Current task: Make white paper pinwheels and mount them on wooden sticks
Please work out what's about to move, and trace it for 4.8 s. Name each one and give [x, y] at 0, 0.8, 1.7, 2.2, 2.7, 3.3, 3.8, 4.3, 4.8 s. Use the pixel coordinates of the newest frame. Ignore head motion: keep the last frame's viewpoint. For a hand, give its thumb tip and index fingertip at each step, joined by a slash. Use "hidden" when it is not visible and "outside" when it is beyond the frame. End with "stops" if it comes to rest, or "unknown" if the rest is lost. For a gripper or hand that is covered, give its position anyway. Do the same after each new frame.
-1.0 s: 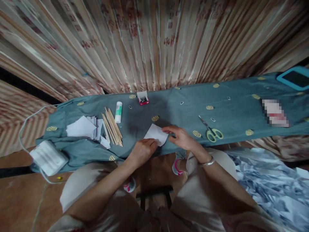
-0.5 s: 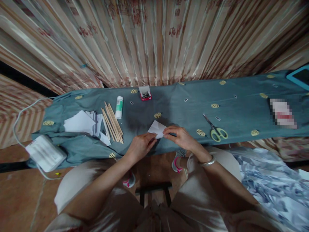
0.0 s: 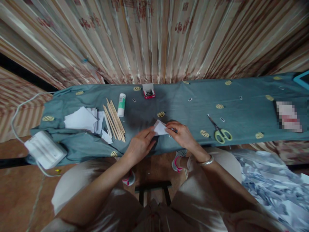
left hand: [154, 140]/[156, 134] [162, 156]/[164, 139] [162, 155]/[164, 138] [162, 155]/[164, 137] [161, 154]/[163, 137] [148, 157]/[150, 142] [154, 139]/[152, 123] [154, 131]/[160, 120] [154, 131]/[158, 131]
right hand: [166, 129]/[165, 132] [164, 127]/[164, 129] [163, 125]/[165, 128] [161, 126]/[163, 125] [165, 129]/[166, 121] [173, 128]/[168, 122] [162, 129]/[162, 128] [157, 129]/[160, 134] [168, 127]/[160, 125]

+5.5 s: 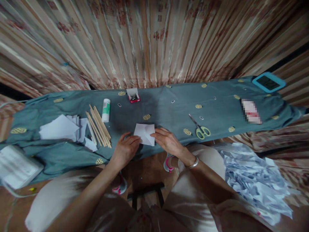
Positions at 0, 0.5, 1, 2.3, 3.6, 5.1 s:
left hand: [139, 142]/[141, 142] [139, 146]/[141, 145] [136, 143]/[138, 144] [147, 155]/[146, 140] [146, 154]/[145, 139] unknown
right hand: [155, 138]/[149, 137] [149, 137]/[148, 138] [144, 133]/[144, 134] [144, 129]/[143, 131] [144, 135]/[145, 124] [145, 133]/[145, 128]

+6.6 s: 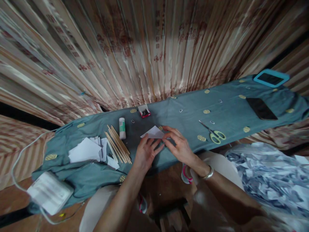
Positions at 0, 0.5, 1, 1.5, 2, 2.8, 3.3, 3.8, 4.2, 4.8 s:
white paper square: [154, 133] [150, 131] [144, 129] [140, 125] [130, 124] [138, 123] stops
green-handled scissors: [213, 132] [211, 130] [211, 131] [167, 140] [155, 145] stops
left hand: [148, 134]/[152, 135] [147, 132]/[146, 128] [139, 131]/[139, 126] [136, 126]/[135, 124] [126, 124]/[125, 123] [132, 125]/[133, 123] [133, 126]/[131, 122] [132, 125]/[133, 123] [132, 126]/[133, 123] [135, 125]/[138, 124]
right hand: [165, 139]/[163, 140] [209, 129]/[210, 129] [215, 136]/[216, 134] [168, 144]/[166, 136] [157, 147]/[151, 147] [156, 153]/[148, 149] stops

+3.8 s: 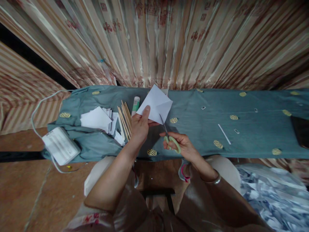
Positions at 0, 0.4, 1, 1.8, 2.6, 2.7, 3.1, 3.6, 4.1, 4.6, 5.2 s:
white paper square: [155, 105] [156, 106] [157, 107] [159, 108] [159, 108] [159, 108] [159, 108] [156, 106] [161, 111] [174, 122] [172, 118]
green-handled scissors: [168, 134] [167, 134] [168, 133] [169, 133] [170, 132] [170, 132] [170, 133] [169, 135] [196, 119] [194, 120] [191, 121]
left hand: [150, 106]/[150, 104] [149, 106]/[150, 105] [153, 107]/[155, 107] [155, 107]/[156, 110] [155, 107]/[156, 109] [155, 107]/[156, 109] [155, 107]/[157, 109] [151, 105]/[152, 108] [157, 109]/[155, 111] [168, 115]/[171, 122] [175, 124]/[170, 122]
right hand: [168, 144]/[160, 137] [167, 143]/[160, 137] [167, 142]/[161, 136] [167, 141]/[162, 137] [167, 141]/[162, 136] [167, 141]/[162, 137] [166, 142]/[163, 138] [168, 143]/[163, 140] [188, 127]/[186, 123] [181, 127]/[184, 122] [177, 126]/[181, 122]

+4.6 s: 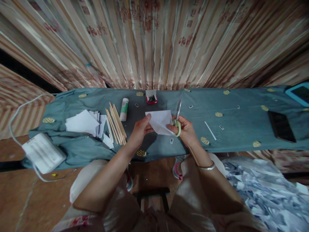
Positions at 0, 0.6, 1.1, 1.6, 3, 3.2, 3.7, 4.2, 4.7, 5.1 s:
white paper square: [160, 122] [158, 118] [139, 107] [143, 109] [143, 109] [144, 109] [146, 110] [148, 111] stops
green-handled scissors: [176, 119] [173, 121] [160, 132] [156, 135] [157, 134] [157, 134] stops
left hand: [152, 116]/[157, 122] [161, 124]/[158, 123] [144, 110]/[139, 107] [147, 112]/[143, 110] [147, 114]/[144, 115] [148, 115]/[144, 117] [149, 117]/[146, 121] [150, 118]/[147, 122] stops
right hand: [166, 127]/[171, 121] [162, 126]/[168, 122] [158, 141]/[154, 137] [154, 145]/[151, 140] [153, 144]/[153, 141] [153, 144]/[153, 140] stops

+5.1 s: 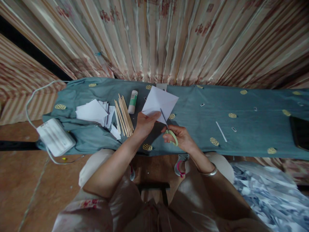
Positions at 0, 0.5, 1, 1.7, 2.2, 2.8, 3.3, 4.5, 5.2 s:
white paper square: [160, 105] [159, 105] [160, 104] [161, 106] [173, 122] [185, 110] [166, 113] [153, 100] [153, 100]
green-handled scissors: [168, 128] [168, 128] [166, 129] [187, 115] [193, 112] [208, 108] [189, 112] [167, 128] [167, 128]
left hand: [161, 113]/[158, 116] [161, 113]/[158, 115] [162, 110]/[158, 110] [160, 111]/[157, 107] [167, 125]/[166, 127] [167, 117]/[165, 117] [162, 110]/[162, 111] [147, 97]/[150, 100] [147, 99]/[151, 101]
right hand: [162, 137]/[163, 134] [162, 137]/[163, 134] [160, 139]/[162, 134] [180, 118]/[179, 117] [181, 116]/[183, 112] [194, 110]/[198, 108] [179, 114]/[180, 113] [167, 136]/[161, 133] [167, 137]/[161, 134]

